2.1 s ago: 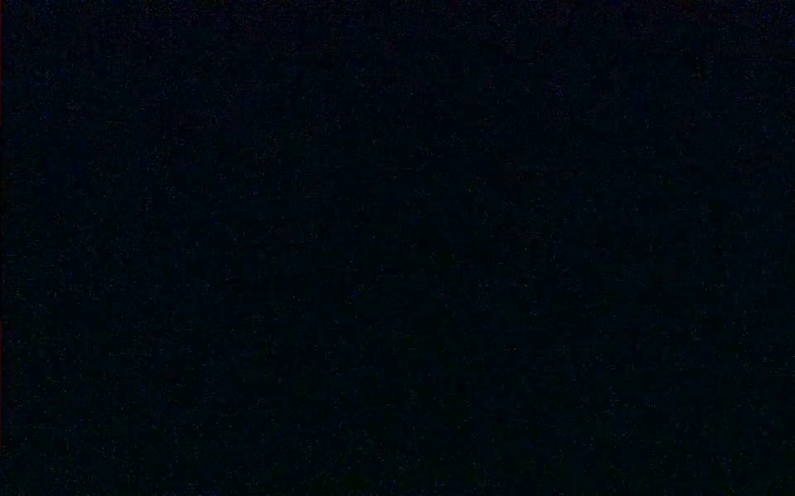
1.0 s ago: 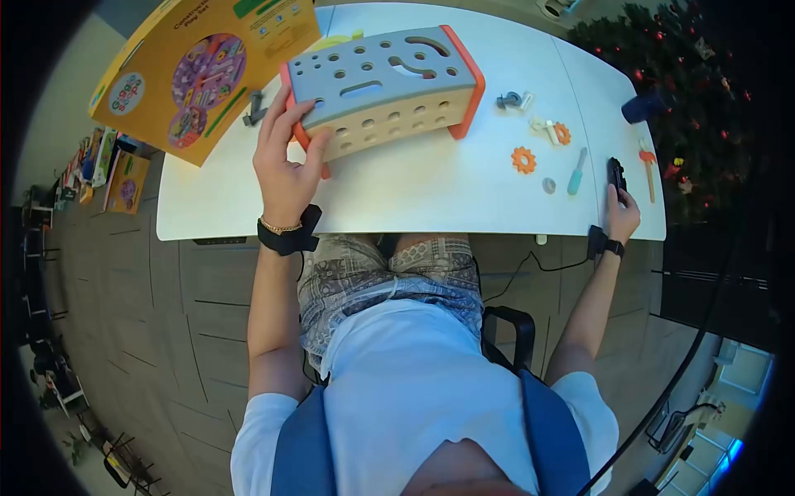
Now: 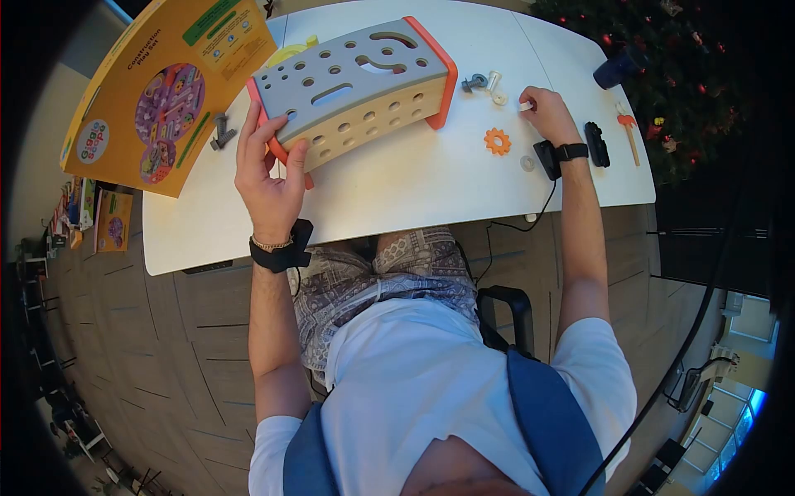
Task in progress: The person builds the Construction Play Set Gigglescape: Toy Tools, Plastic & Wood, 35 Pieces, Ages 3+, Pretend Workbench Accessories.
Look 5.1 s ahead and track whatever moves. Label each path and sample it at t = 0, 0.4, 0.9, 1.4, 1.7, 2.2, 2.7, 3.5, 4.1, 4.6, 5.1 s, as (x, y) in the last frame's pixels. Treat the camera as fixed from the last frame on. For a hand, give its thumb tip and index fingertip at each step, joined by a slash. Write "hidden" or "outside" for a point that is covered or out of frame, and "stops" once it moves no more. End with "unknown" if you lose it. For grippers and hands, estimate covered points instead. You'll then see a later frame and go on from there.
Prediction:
toy workbench with gray top and red ends: (353, 95) (382, 103) (392, 109) (391, 120) (391, 120) (391, 120) (391, 120) (391, 120) (398, 125) stops
orange toy gear: (497, 141) (497, 141) (497, 141) (497, 141) (475, 207) (448, 211) (416, 217) (430, 210) (407, 187) (392, 183) (399, 174)
white toy bolt: (493, 81) (493, 81) (501, 81) (478, 122) (461, 152) (430, 208) (441, 173) (432, 163) (415, 138) (410, 143) (398, 159)
white toy bolt with round washer: (525, 107) (534, 112) (536, 121) (540, 134) stops
left hand: (305, 135)/(282, 113) (337, 139)/(315, 115) (347, 146)/(325, 122) (384, 211)/(378, 192) (450, 249)/(455, 220) (417, 225)/(416, 212) (412, 223)/(413, 200) (413, 222)/(402, 188) (414, 208)/(368, 144) (415, 199)/(371, 147) (417, 192)/(374, 144)
right hand: (523, 107)/(523, 97) (534, 115)/(540, 105) (514, 86)/(517, 76) (521, 152)/(530, 137) (470, 226)/(480, 205) (407, 226)/(415, 220) (430, 202)/(418, 187) (424, 216)/(418, 182) (406, 200)/(421, 170) (412, 183)/(406, 122) (417, 179)/(412, 118)

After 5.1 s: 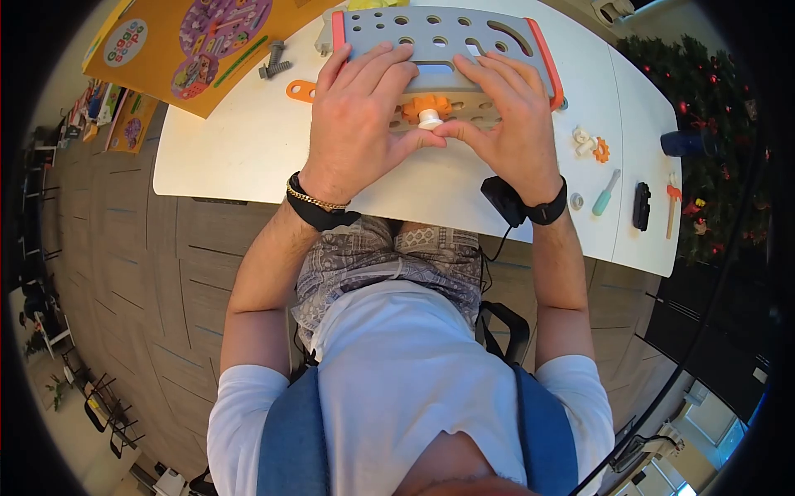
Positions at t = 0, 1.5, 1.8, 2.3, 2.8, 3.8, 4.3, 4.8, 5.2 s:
toy workbench with gray top and red ends: (445, 68) (452, 68) (454, 66) (455, 70) (449, 71) (441, 71) (438, 66) (424, 39) (436, 99)
orange toy gear: (427, 107) (438, 111) (438, 111) (438, 111) (438, 111) (438, 111) (438, 111) (437, 149) (435, 179)
white toy bolt: (429, 119) (415, 117) (417, 117) (416, 122) (418, 120) (412, 115) (409, 113) (403, 125) (399, 135)
light gray toy nut: (576, 201) (579, 199) (569, 168) (541, 133) stops
gray toy bolt: (536, 91) (536, 91) (536, 91) (536, 91) (569, 112) (452, 113) hidden hidden hidden
dark gray toy nut: (553, 93) (553, 93) (553, 93) (553, 93) (553, 93) (553, 93) (553, 93) (559, 96) (569, 98)
left hand: (441, 135)/(410, 69) (429, 133)/(405, 61) (431, 132)/(406, 62) (434, 133)/(410, 67) (431, 134)/(408, 62) (466, 112)/(506, 60) (477, 90)/(515, 62) (412, 7)/outside (386, 90)/(387, 64)
right hand: (444, 123)/(460, 56) (568, 200)/(581, 185) (562, 169)/(565, 158) (570, 112)/(575, 100) (592, 119)/(577, 111) (471, 135)/(486, 117) (539, 139)/(537, 133) (559, 95)/(557, 96) (572, 112)/(571, 89)

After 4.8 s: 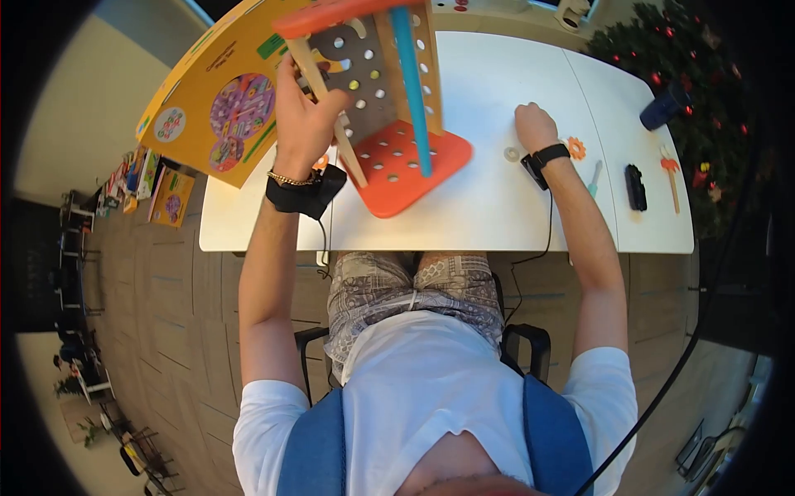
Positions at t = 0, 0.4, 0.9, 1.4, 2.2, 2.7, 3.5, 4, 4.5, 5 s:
toy workbench with gray top and red ends: (379, 105) (399, 151) (460, 202) (461, 221) (454, 217) (457, 212) (463, 215) (464, 191) (417, 154) (395, 142)
orange toy gear: (388, 185) (393, 207) (399, 234) (399, 247) hidden hidden hidden hidden hidden (345, 175)
white toy bolt: (377, 176) (375, 184) (425, 223) (430, 238) (430, 238) hidden hidden hidden hidden (359, 186)
gray toy bolt: hidden hidden (398, 185) (406, 197) (401, 203) (400, 201) (406, 205) (377, 200) (330, 191) hidden
dark gray toy nut: (513, 117) (497, 114) hidden hidden (411, 198) (419, 199) (419, 202) hidden hidden hidden
left hand: (346, 90)/(323, 53) (356, 152)/(357, 132) (419, 196)/(407, 152) (424, 214)/(422, 175) (420, 217)/(407, 165) (419, 215)/(405, 162) (426, 223)/(418, 171) (431, 232)/(386, 150) (368, 196)/(304, 126) (425, 165)/(437, 131)
right hand: (523, 115)/(522, 116) (495, 122)/(488, 104) (433, 204)/(432, 176) (419, 205)/(422, 184) (415, 199)/(412, 180) (419, 202)/(416, 185) (415, 183)/(438, 218) (422, 182)/(425, 199) (515, 125)/(495, 127) (462, 208)/(489, 118)

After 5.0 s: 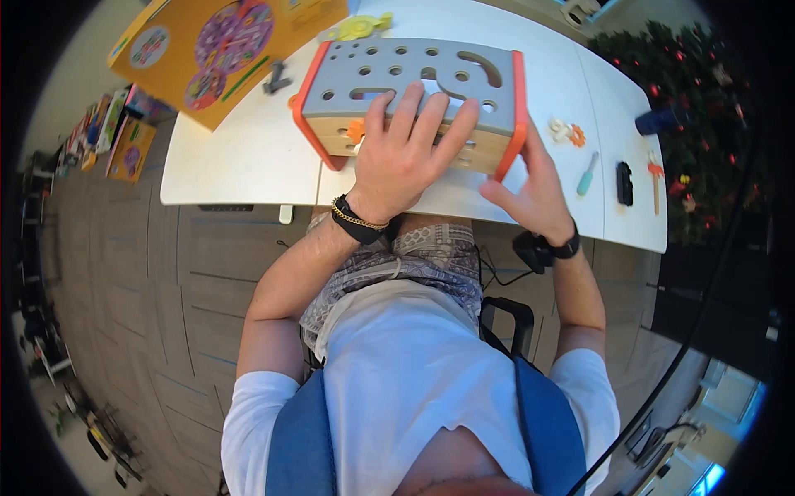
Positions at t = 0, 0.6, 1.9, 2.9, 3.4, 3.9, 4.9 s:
toy workbench with gray top and red ends: (412, 102) (453, 100) (453, 101) (452, 102) (452, 99) stops
orange toy gear: (356, 130) (433, 124) stops
white toy bolt: (359, 146) (426, 142) stops
white toy bolt with round washer: (562, 133) hidden (544, 175) (536, 104) (534, 101) stops
toy screwdriver with mint handle: (586, 176) (586, 176) (586, 176) hidden hidden (595, 169) (572, 75)
left hand: (441, 133)/(469, 99) (487, 128)/(515, 101) (482, 143)/(496, 101) (523, 156)/(538, 119) (521, 153)/(540, 110) (523, 150)/(538, 110) (519, 145)/(534, 106)
right hand: (479, 186)/(516, 97) (551, 118)/(549, 100) (547, 176)/(540, 165) (524, 105)/(532, 89) (580, 142)/(599, 152) (583, 174)/(599, 175) (611, 70)/(594, 58)

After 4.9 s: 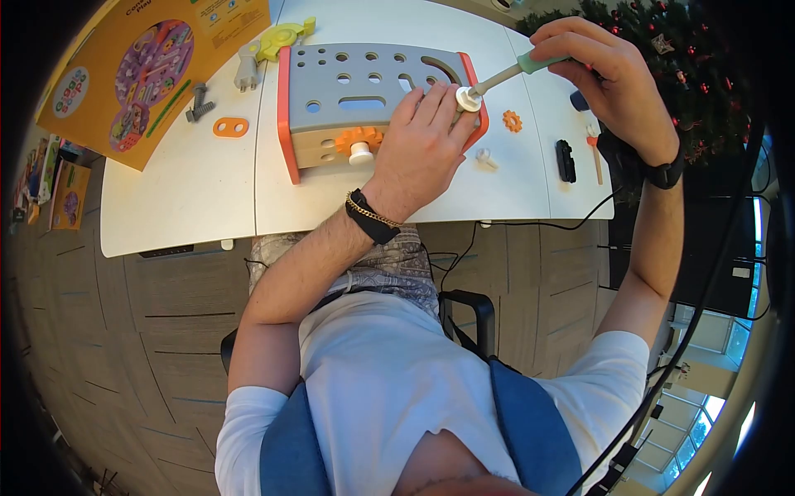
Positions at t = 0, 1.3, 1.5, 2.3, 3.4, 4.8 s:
white toy bolt with round washer: (468, 99) (459, 87) (467, 91) (450, 81) (465, 94) (465, 97)
toy screwdriver with mint handle: (515, 68) (538, 73) (543, 75) (510, 61) (523, 67) (515, 71)
left hand: (458, 143)/(472, 102) (489, 205)/(506, 179) (457, 107)/(476, 81) (443, 68)/(441, 59) (455, 81)/(450, 73) (457, 83)/(452, 75)
right hand: (558, 60)/(541, 49) (576, 76)/(564, 69) (579, 79)/(570, 70) (542, 55)/(534, 52) (555, 66)/(545, 58) (549, 71)/(528, 62)

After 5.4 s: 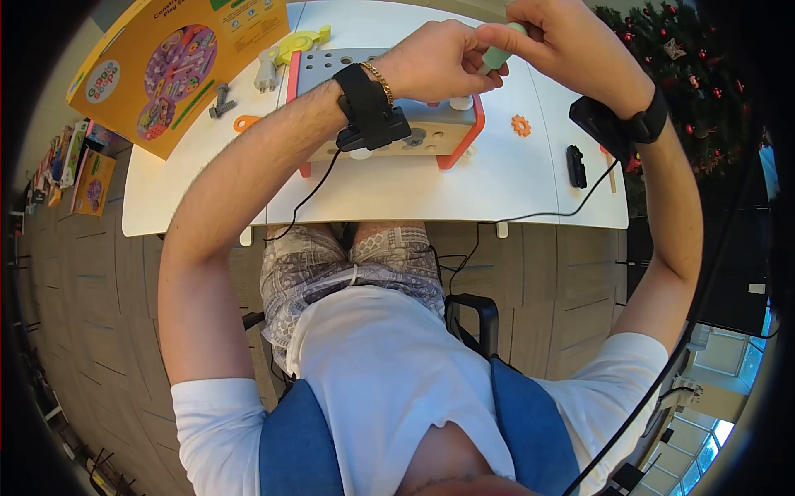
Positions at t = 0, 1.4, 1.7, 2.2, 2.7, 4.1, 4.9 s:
toy workbench with gray top and red ends: (388, 108) (388, 108) (388, 108) (388, 108) (381, 102) (352, 115) (411, 88)
orange toy gear: (364, 137) (364, 137) (364, 137) (364, 137) (364, 137) (324, 159) (398, 115)
white toy bolt: (360, 153) (360, 153) (360, 153) (360, 153) (360, 153) (325, 171) (401, 129)
white toy bolt with round washer: (461, 102) (461, 102) (461, 102) (461, 102) (461, 102) (426, 115) (482, 85)
gray toy bolt: (415, 138) (415, 138) (415, 138) (415, 138) (415, 138) (382, 154) (444, 116)
toy screwdriver with mint handle: (496, 56) (486, 68) (487, 69) (479, 60) (521, 76) (517, 122) (517, 122)
left hand: (491, 86)/(490, 70) (477, 90)/(478, 86) (472, 95)/(476, 91) (476, 90)/(472, 72) (319, 121)/(297, 70) (290, 144)/(267, 108) (256, 125)/(264, 93)
right hand: (501, 41)/(516, 31) (507, 53)/(505, 36) (512, 53)/(510, 39) (488, 53)/(489, 32) (561, 66)/(550, 62) (462, 131)/(459, 107) (472, 132)/(475, 110)

